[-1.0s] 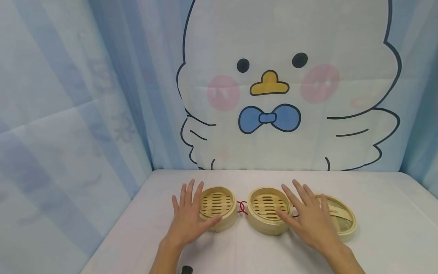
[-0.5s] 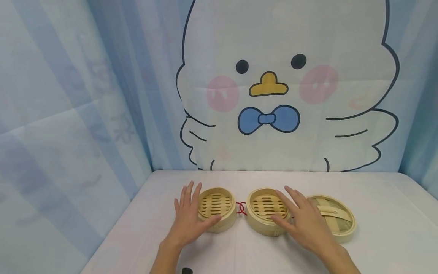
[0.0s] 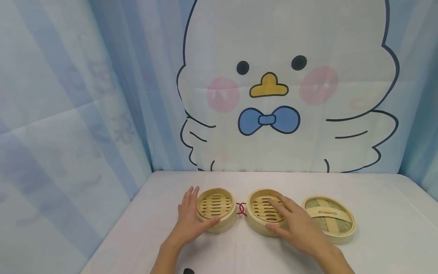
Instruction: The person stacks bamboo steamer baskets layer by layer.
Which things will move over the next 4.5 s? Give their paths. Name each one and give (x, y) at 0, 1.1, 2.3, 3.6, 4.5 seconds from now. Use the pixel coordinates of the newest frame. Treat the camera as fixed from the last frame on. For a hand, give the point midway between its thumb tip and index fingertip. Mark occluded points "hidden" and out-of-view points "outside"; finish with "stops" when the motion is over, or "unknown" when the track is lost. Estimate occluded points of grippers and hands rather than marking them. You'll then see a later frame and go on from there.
bamboo steamer basket with red handles: (268, 211) (268, 211) (268, 212) (265, 199) (253, 189)
left hand: (210, 200) (208, 208) stops
right hand: (268, 210) (270, 216) (276, 223) (274, 211) (261, 201)

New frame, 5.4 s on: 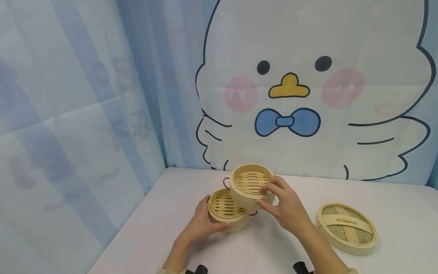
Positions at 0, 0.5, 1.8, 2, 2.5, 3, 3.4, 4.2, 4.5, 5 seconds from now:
bamboo steamer basket with red handles: (253, 186) (235, 188) (226, 198) stops
left hand: (221, 207) (221, 208) (220, 208) (221, 208) (220, 208) (218, 206) (213, 202) (217, 194) stops
right hand: (258, 197) (241, 200) (229, 208) (229, 208) (229, 207) (229, 206) (233, 200) (262, 190) (284, 189) (315, 192)

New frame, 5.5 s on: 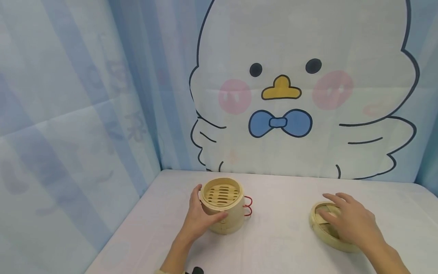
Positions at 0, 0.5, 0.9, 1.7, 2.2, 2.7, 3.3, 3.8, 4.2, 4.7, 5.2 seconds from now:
woven bamboo steamer lid: (337, 226) (337, 226) (338, 225) (338, 226) (336, 221) (321, 212) (300, 202) (279, 191) (262, 188) (239, 184) (222, 187)
right hand: (322, 202) (329, 215) (330, 219) (332, 219) (330, 213) (316, 203) (299, 194) (280, 184) (264, 181) (241, 179) (223, 181)

